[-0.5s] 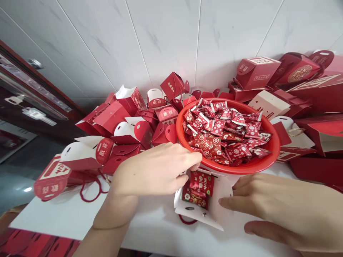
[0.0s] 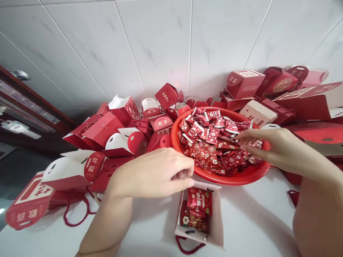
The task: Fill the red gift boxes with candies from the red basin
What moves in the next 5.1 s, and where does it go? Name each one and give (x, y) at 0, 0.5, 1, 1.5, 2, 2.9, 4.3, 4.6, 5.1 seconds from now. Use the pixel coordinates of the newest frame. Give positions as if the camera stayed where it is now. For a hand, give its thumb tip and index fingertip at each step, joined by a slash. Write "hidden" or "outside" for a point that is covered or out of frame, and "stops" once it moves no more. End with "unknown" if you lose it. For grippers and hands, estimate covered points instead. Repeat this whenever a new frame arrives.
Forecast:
dark red candy packet with white round label: (221, 145) (229, 147) (224, 147) (216, 147) (215, 144) (212, 145) (215, 140) stops
left hand: (190, 179)/(181, 184) (190, 161)/(190, 162) (209, 146)/(211, 140) (216, 150)/(215, 145) (210, 147)/(214, 135) (208, 146)/(214, 135) (214, 143)/(187, 150) (213, 141)/(189, 149) (216, 148)/(195, 155)
right hand: (241, 147)/(236, 150) (230, 151)/(224, 151) (226, 137)/(221, 139) (216, 157)/(216, 150) (217, 162)/(221, 154) (218, 167)/(220, 157) (220, 158)/(219, 157) stops

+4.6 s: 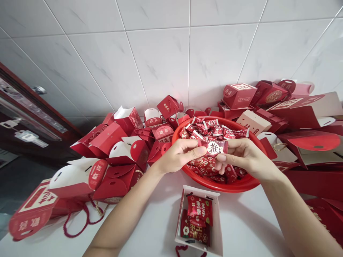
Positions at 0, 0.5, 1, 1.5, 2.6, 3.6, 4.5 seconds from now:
left hand: (210, 149)/(189, 157) (212, 156)/(195, 162) (212, 156)/(194, 165) (210, 152)/(186, 161) (205, 142)/(196, 154) (203, 140)/(197, 153) (203, 139)/(198, 145)
right hand: (217, 163)/(217, 164) (216, 162)/(217, 164) (217, 164)/(216, 163) (216, 164)/(212, 159) (216, 155)/(217, 159) (217, 150)/(221, 153) (217, 152)/(223, 156)

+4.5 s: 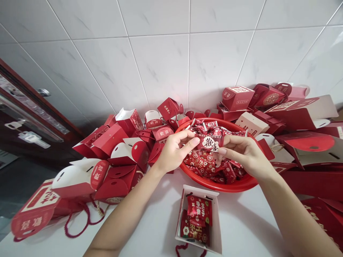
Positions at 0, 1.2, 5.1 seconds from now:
red gift box with cord handles: (199, 219) (200, 222) (216, 225)
dark red candy packet with white round label: (208, 143) (201, 219) (206, 241)
left hand: (202, 139)/(197, 146) (192, 189)/(177, 195) (207, 222)/(200, 210)
right hand: (216, 152)/(221, 156) (212, 214)/(223, 233) (240, 229)/(220, 213)

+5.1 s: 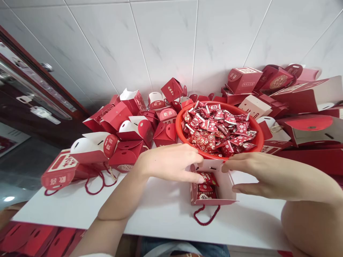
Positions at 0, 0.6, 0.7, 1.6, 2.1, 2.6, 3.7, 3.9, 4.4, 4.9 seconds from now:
red gift box with cord handles: (212, 183) (211, 184) (210, 184) (214, 185) (212, 185) (212, 185) (203, 185) (201, 186) (203, 189) (204, 190)
left hand: (205, 181)/(199, 174) (196, 179)/(193, 176) (189, 177)/(192, 175) (210, 197)/(194, 191) (207, 189)/(189, 193) (199, 191)/(184, 195) (210, 186)/(196, 172) (201, 180)/(198, 171) (214, 182)/(203, 170) (212, 183)/(203, 170)
right hand: (232, 187)/(217, 176) (231, 187)/(211, 173) (232, 187)/(216, 176) (231, 187)/(224, 181) (230, 187)/(225, 181) (230, 187)/(221, 178) (204, 187)/(206, 171) (202, 187)/(207, 172) (210, 175)/(215, 177) (216, 173)/(207, 171)

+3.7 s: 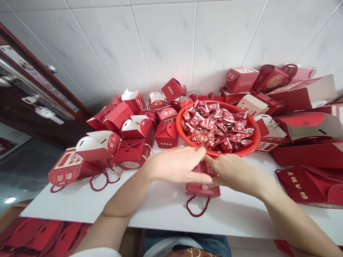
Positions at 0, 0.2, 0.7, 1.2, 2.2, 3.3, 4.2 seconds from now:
left hand: (210, 179)/(196, 167) (201, 174)/(198, 166) (214, 176)/(203, 166) (211, 177)/(203, 166) (210, 178)/(202, 165) (214, 175)/(198, 167) (203, 175)/(203, 162)
right hand: (204, 182)/(206, 167) (202, 182)/(207, 168) (210, 171)/(214, 172) (215, 169)/(207, 168) (223, 175)/(205, 163) (218, 171)/(209, 162) (208, 183)/(205, 167)

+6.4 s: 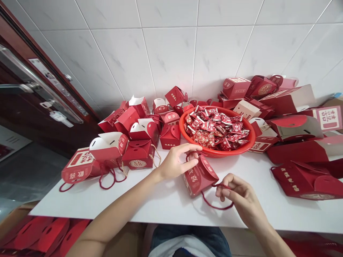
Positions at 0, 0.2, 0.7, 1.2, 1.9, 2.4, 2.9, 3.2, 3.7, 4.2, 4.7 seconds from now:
red gift box with cord handles: (200, 176) (200, 178) (207, 175) (207, 176) (207, 175) (206, 174) (206, 176) (207, 177) (213, 178) (228, 169) (228, 171)
left hand: (198, 161)/(202, 150) (199, 155)/(201, 147) (210, 160)/(215, 150) (223, 170)/(225, 151) (211, 165)/(224, 156) (201, 159)/(215, 154) (216, 164)/(227, 160) (219, 166)/(227, 162) (220, 158)/(224, 154) (209, 139)/(215, 144) (216, 150)/(223, 163)
right hand: (220, 187)/(223, 190) (233, 182)/(227, 171) (221, 162)/(211, 155) (217, 159)/(215, 151) (217, 170)/(213, 167) (217, 170)/(213, 163) (216, 179)/(217, 165) (209, 179)/(211, 157) (226, 159)/(222, 165) (277, 141)/(266, 154) (275, 139)/(262, 148)

